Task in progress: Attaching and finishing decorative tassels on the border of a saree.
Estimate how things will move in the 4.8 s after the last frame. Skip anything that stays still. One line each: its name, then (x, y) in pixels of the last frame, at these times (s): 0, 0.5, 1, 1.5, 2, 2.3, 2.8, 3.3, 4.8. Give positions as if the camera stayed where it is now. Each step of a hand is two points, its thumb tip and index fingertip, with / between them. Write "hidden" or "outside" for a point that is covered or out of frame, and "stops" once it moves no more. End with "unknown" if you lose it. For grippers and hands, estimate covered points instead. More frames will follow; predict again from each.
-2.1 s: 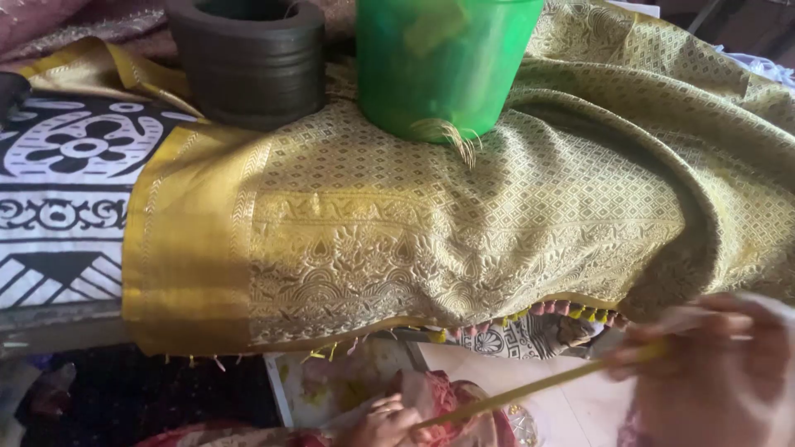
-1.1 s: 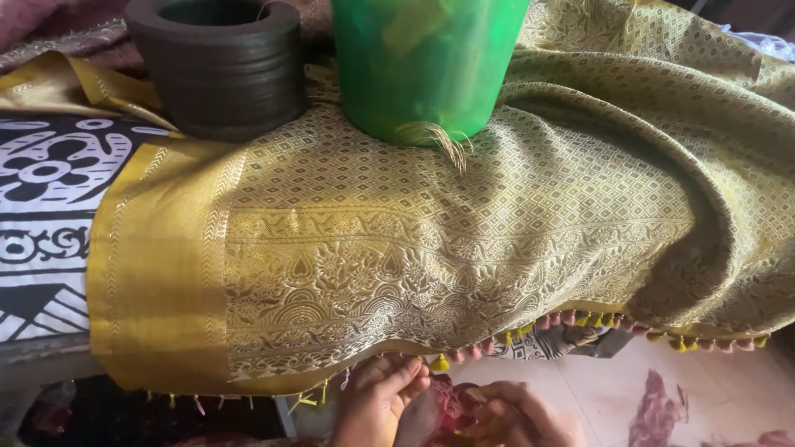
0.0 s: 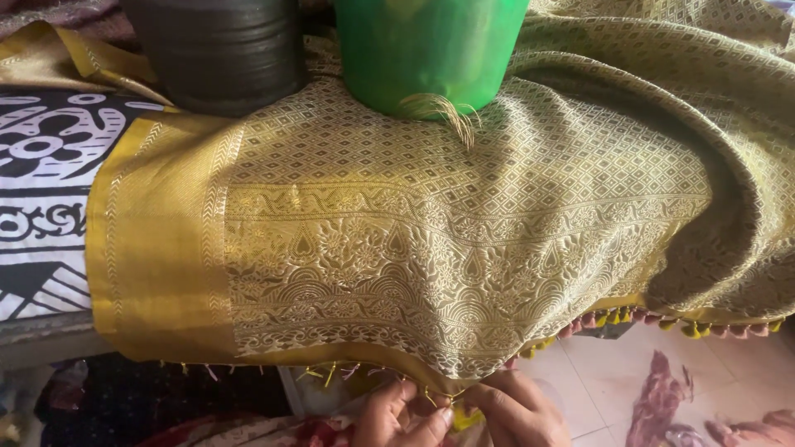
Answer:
left hand: (442, 414)/(443, 380) (446, 420)/(439, 377) (449, 411)/(450, 386) (460, 388)/(449, 378) (451, 378)/(433, 374) (461, 377)/(479, 380) (471, 392)/(486, 394) (475, 409)/(490, 400) (443, 421)/(458, 424)
right hand: (484, 401)/(470, 392) (464, 403)/(467, 394) (468, 407)/(476, 396) (465, 422)/(476, 413) (491, 401)/(492, 396) (507, 392)/(501, 384) (511, 392)/(505, 387) (518, 409)/(517, 399) (470, 411)/(464, 399)

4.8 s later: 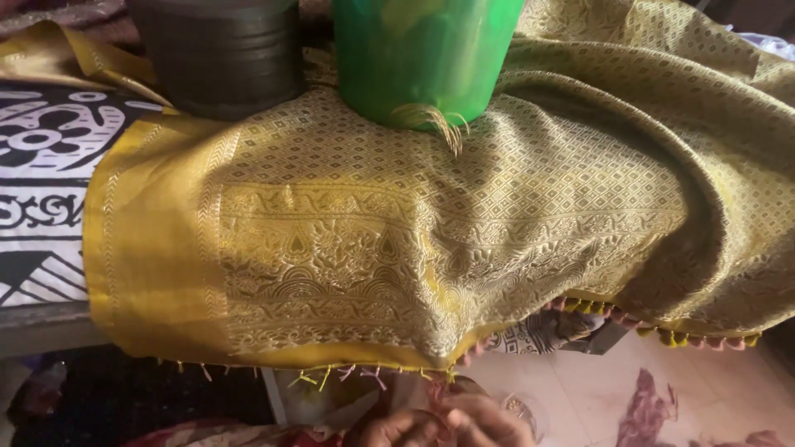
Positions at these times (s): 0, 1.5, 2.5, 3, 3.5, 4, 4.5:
gold brocade saree: (416, 238) (430, 210) stops
pink comb: hidden outside outside outside (557, 438) (495, 438) outside
left hand: (430, 427)/(444, 430) (500, 409)/(507, 391) outside outside outside outside outside
right hand: (456, 418)/(451, 406) outside outside outside outside outside outside

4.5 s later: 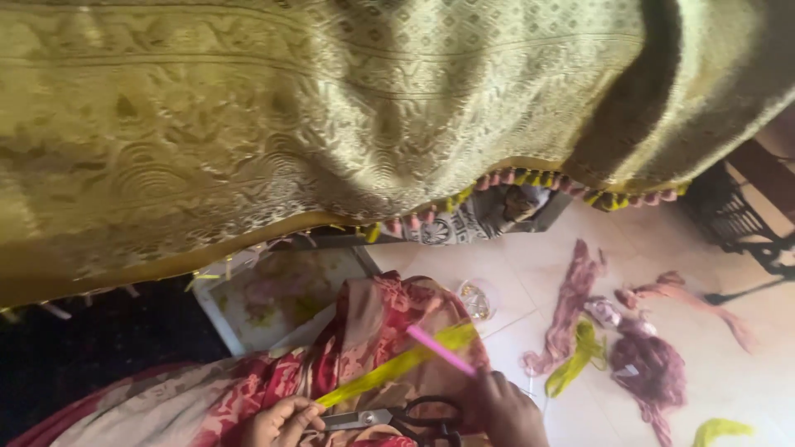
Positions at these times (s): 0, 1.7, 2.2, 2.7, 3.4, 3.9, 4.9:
gold brocade saree: (360, 99) (360, 99) (360, 99) (360, 99) (344, 134) (329, 122) (332, 127)
yellow silk thread bundle: (393, 369) hidden hidden (492, 291) (436, 309) (403, 309) (398, 304)
pink comb: (442, 350) (408, 364) hidden hidden hidden hidden hidden
right hand: (499, 381)/(500, 357) (477, 365)/(466, 361) (348, 393)/(344, 366) (713, 209)/(682, 195) (469, 284)/(456, 264) (413, 305)/(399, 287) (414, 287)/(399, 277)

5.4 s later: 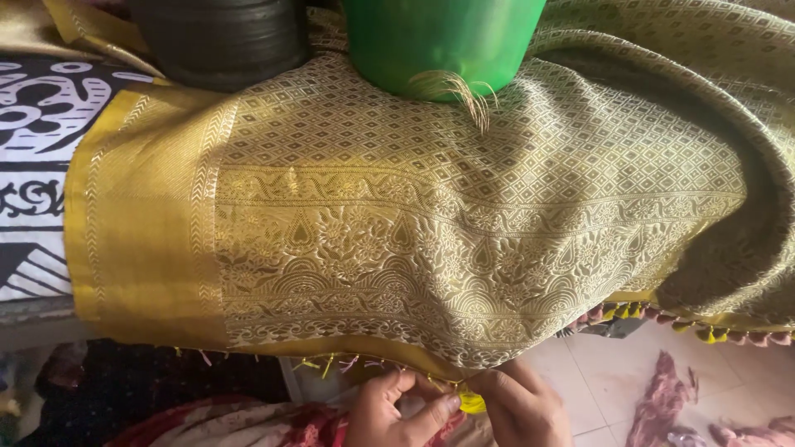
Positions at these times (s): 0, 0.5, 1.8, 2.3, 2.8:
yellow silk thread bundle: (471, 402) (466, 409) (455, 421) (464, 412) (479, 420)
left hand: (449, 405)/(450, 387) (452, 408)/(450, 387) (473, 378)/(482, 375) (471, 370)/(484, 384) (466, 373)/(476, 380)
right hand: (477, 387)/(474, 381) (468, 400)/(465, 386) (504, 391)/(506, 383) (532, 366)/(532, 360) (521, 377)/(529, 368)

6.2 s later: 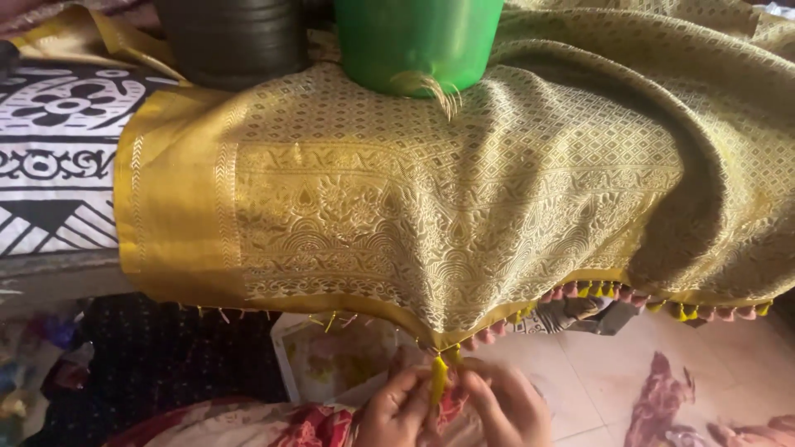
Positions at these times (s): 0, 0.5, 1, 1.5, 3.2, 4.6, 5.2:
gold brocade saree: (412, 196) (415, 199) (418, 199) (423, 199) (431, 191) (417, 195) (424, 202)
yellow silk thread bundle: (439, 385) (436, 405) (428, 384) (422, 394) (425, 361) (441, 352) (439, 341)
pink comb: hidden hidden outside (459, 443) (452, 428) hidden hidden
left hand: (433, 387)/(444, 386) (448, 358)/(455, 366) (440, 348)/(445, 355) (433, 354)/(437, 359) (427, 370)/(435, 369) (440, 356)/(448, 347) (444, 342)/(443, 338)
right hand: (462, 415)/(451, 407) (458, 381)/(449, 371) outside (509, 422)/(480, 403) (448, 398)/(447, 377) (449, 365)/(440, 353) (495, 137)/(495, 122)

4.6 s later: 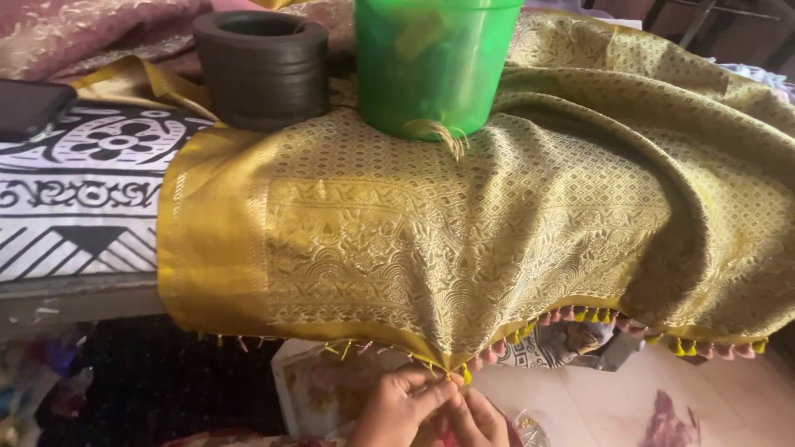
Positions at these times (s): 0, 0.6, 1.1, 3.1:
yellow silk thread bundle: (452, 382) (450, 371) (448, 363) (440, 367)
left hand: (451, 386)/(459, 377) (454, 372)/(453, 367) (455, 368)/(448, 362) (432, 355)/(441, 358)
right hand: (460, 397)/(451, 385) (501, 175)/(500, 162) (475, 130)/(471, 131) outside

